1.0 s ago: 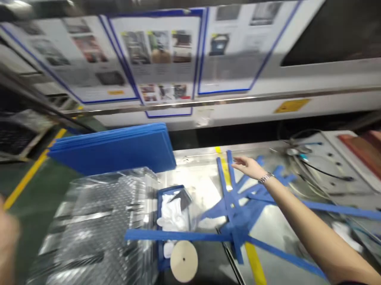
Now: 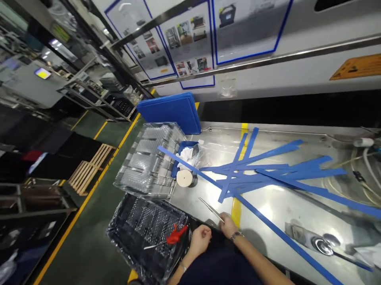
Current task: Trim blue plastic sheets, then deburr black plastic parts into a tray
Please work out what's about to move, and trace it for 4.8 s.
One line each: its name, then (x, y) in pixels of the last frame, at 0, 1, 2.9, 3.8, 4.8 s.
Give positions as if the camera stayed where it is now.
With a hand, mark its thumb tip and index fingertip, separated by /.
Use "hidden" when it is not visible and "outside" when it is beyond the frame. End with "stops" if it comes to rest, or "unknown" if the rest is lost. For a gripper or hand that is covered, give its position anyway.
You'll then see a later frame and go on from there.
slim metal knife: (216, 206) (209, 213) (235, 214) stops
long blue plastic strip: (190, 168) (190, 168) (190, 168) (185, 156) (182, 153)
small bottle with metal cap: (311, 241) (311, 241) hidden (333, 266) (326, 263)
left hand: (214, 232)/(211, 234) (200, 208)/(216, 207) (203, 168)/(203, 166) (201, 170)/(200, 169) (198, 167)/(197, 166)

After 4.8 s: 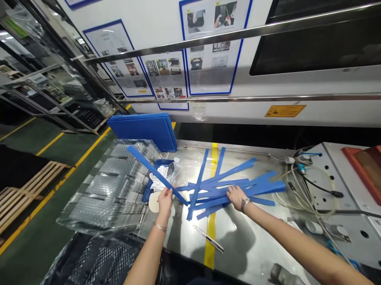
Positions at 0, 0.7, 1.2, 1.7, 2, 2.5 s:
long blue plastic strip: (157, 174) (169, 169) (164, 171) (98, 199) (52, 233) (28, 280)
bunch of blue plastic strips: hidden (229, 189) (233, 183) (237, 183) (241, 189) (243, 193)
left hand: (173, 188)/(173, 187) (172, 189)/(174, 187) (170, 189)/(171, 187) (151, 195)/(151, 193) (141, 206)/(141, 202) (139, 226)/(141, 217)

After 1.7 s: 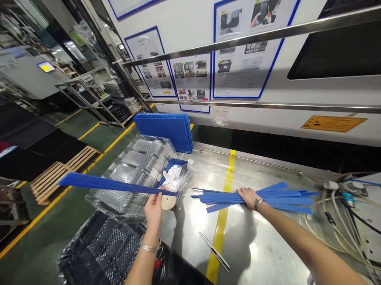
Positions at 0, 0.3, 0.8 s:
long blue plastic strip: (118, 185) (84, 205) (69, 234)
bunch of blue plastic strips: (255, 198) (258, 205) (261, 209)
left hand: (163, 192)/(163, 190) (153, 200)/(153, 196) (149, 218)/(151, 210)
right hand: (239, 202)/(236, 195) (246, 209)/(237, 198) (249, 210)/(237, 202)

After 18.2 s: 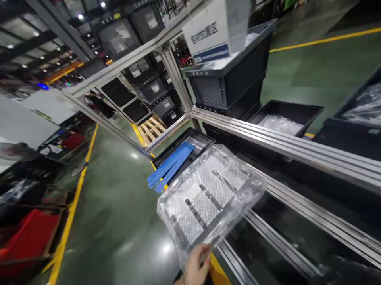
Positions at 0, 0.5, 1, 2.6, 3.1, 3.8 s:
clear tray in plastic bag: (208, 198) (203, 199) (198, 197) (208, 203) (207, 200) (205, 193)
left hand: (208, 256)/(209, 246) (189, 189)/(191, 180) (225, 190)/(230, 180) unknown

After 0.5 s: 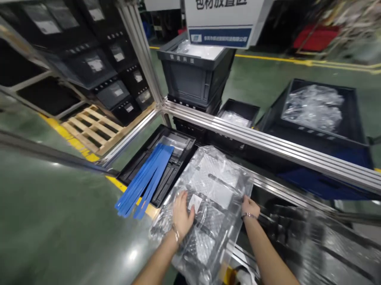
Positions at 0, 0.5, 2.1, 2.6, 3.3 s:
left hand: (190, 207)/(189, 194) (222, 193)/(222, 181) unknown
right hand: (245, 189)/(243, 193) (237, 192)/(233, 203) (225, 165)/(229, 166) unknown

